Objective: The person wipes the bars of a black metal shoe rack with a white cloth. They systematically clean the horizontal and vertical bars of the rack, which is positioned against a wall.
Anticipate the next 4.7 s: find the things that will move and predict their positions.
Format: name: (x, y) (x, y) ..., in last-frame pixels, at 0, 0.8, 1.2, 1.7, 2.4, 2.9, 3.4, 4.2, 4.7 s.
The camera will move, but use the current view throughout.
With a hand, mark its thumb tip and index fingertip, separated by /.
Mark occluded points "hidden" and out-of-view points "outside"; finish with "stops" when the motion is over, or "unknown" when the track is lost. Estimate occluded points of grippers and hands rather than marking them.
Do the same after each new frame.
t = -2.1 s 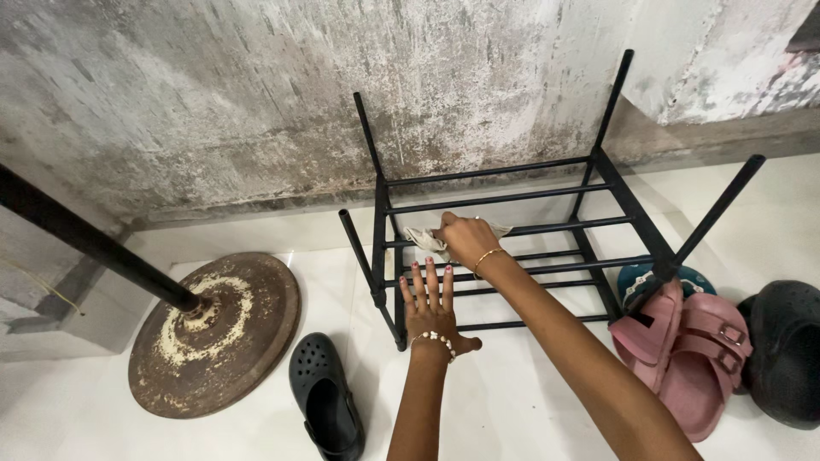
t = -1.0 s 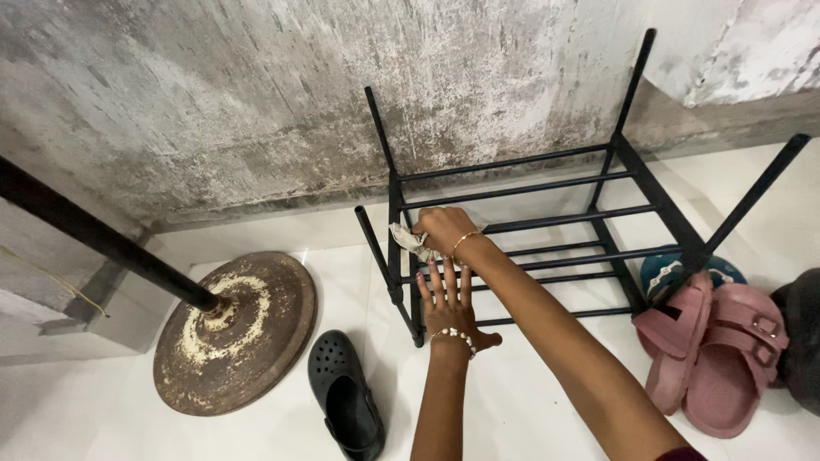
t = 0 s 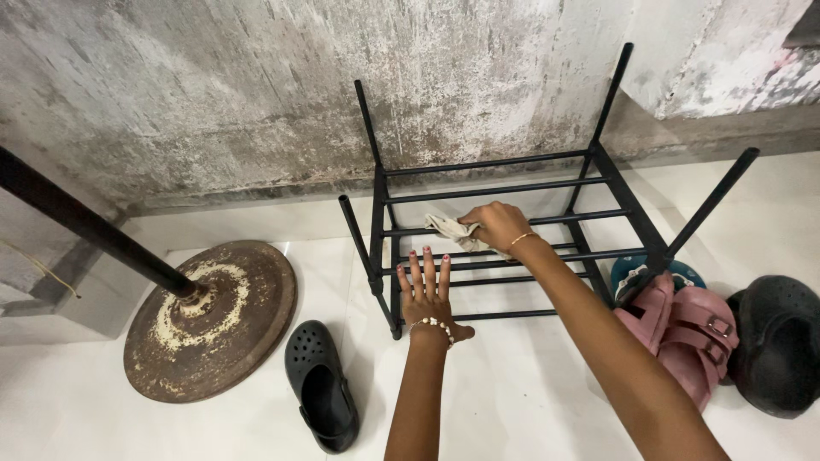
white cloth: (457, 230) (524, 222) (549, 219) (571, 215) (506, 224) (454, 229) (415, 231) (407, 231) (460, 228)
left hand: (472, 338)/(444, 256) (469, 335)/(442, 255) (468, 334)/(442, 254) (470, 337)/(440, 256) (471, 335)/(442, 256) (466, 331)/(441, 256) (466, 332)/(441, 257) (465, 333)/(443, 255) (451, 331)/(434, 256)
right hand: (473, 234)/(461, 222) (540, 228)/(527, 215) (567, 228)/(555, 210) (585, 225)/(574, 209) (520, 232)/(511, 218) (468, 234)/(457, 226) (428, 235)/(418, 227) (420, 239)/(410, 228) (474, 236)/(462, 223)

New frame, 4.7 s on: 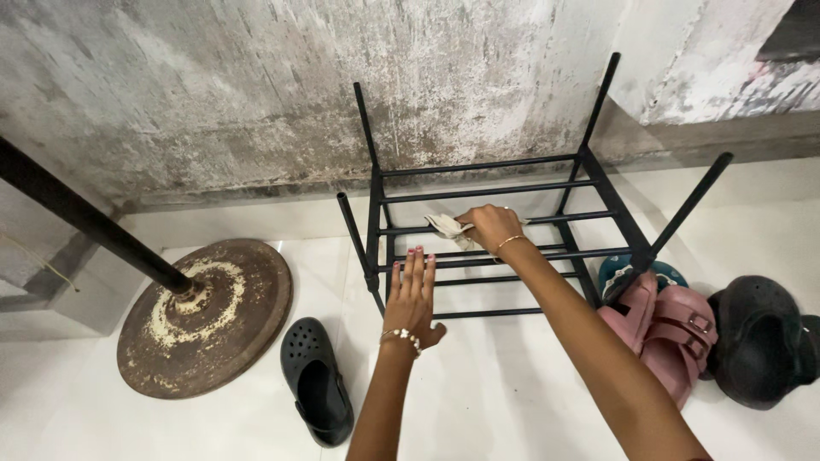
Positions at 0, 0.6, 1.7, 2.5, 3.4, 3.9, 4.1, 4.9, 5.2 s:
white cloth: (452, 228) (512, 223) (533, 220) (459, 228) (398, 231) (395, 232) (404, 232) (473, 228) (490, 225)
left hand: (444, 327)/(428, 254) (454, 334)/(420, 255) (459, 338)/(421, 257) (460, 335)/(422, 257) stops
right hand: (466, 235)/(455, 223) (523, 230)/(513, 216) (548, 229)/(538, 215) (474, 236)/(463, 225) (411, 235)/(410, 231) (411, 237)/(397, 226) (422, 237)/(409, 227) (490, 237)/(477, 222) (511, 234)/(495, 218)

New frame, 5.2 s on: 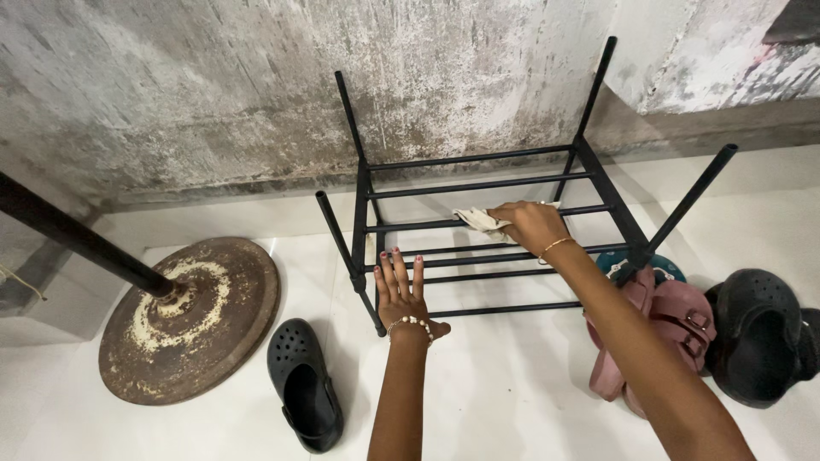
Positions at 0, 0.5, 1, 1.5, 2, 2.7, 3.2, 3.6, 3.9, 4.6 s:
white cloth: (483, 220) (527, 215) (553, 213) (503, 219) (467, 224) (413, 223) (385, 227) (416, 225) (450, 223) (510, 217)
right hand: (505, 229)/(489, 213) (548, 226)/(533, 207) (571, 222)/(557, 204) (522, 225)/(506, 211) (489, 229)/(475, 218) (430, 226)/(424, 221) (406, 233)/(395, 226) (433, 230)/(424, 219) (467, 233)/(457, 217) (530, 228)/(516, 211)

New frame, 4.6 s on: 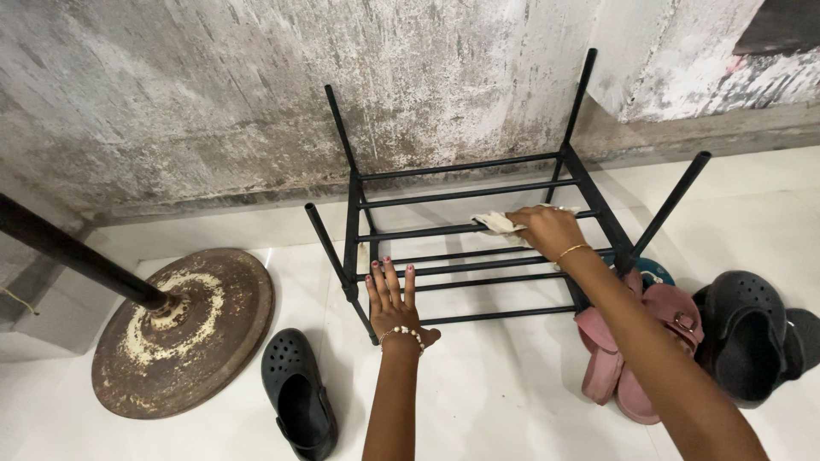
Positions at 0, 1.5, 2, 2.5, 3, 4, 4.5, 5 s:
white cloth: (502, 223) (497, 182) (456, 187) (438, 185) (444, 190) (389, 197) (441, 194) (396, 198)
left hand: (439, 334)/(407, 263) (450, 282)/(420, 278) (452, 276)/(423, 259) (445, 235)/(419, 190) (466, 248)/(432, 213) (467, 300)/(427, 249) (465, 321)/(427, 242) (461, 327)/(423, 242)
right hand: (522, 233)/(508, 217) (509, 186)/(494, 178) (462, 202)/(448, 188) (438, 217)/(432, 197) (443, 219)/(440, 192) (384, 215)/(382, 196) (430, 211)/(431, 189) (390, 220)/(387, 198)

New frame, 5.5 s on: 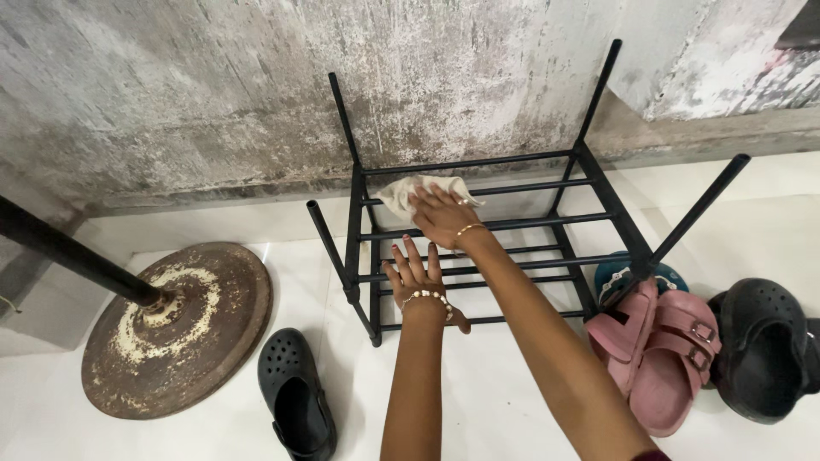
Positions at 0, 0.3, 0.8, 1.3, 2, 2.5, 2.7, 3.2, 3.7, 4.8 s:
white cloth: (420, 195) (461, 193) (426, 193) (392, 193) (447, 191) (510, 188) (531, 184) (555, 179) (492, 186) (405, 193)
right hand: (416, 217)/(412, 196) (460, 216)/(457, 192) (422, 213)/(420, 193) (382, 219)/(384, 197) (447, 216)/(442, 191) (506, 210)/(504, 184) (527, 205)/(524, 178) (547, 203)/(550, 173) (482, 219)/(482, 191) (392, 227)/(401, 199)

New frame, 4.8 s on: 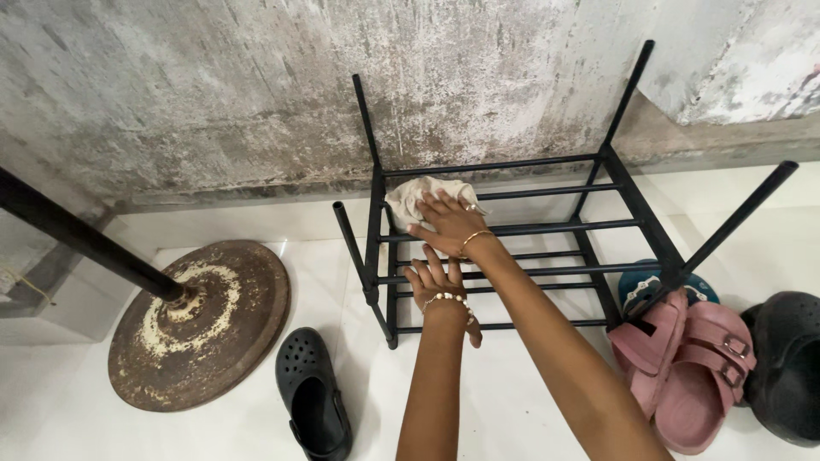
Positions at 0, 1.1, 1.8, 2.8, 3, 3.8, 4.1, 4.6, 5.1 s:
white cloth: (423, 197) (562, 187) (551, 188) (461, 199) (440, 199) (415, 201) (437, 200) (495, 197) (546, 193)
right hand: (410, 231)/(419, 202) (550, 212)/(557, 186) (526, 223)/(546, 189) (436, 236)/(453, 198) (417, 237)/(434, 201) (398, 232)/(408, 205) (424, 228)/(430, 199) (484, 220)/(486, 192) (533, 216)/(539, 186)

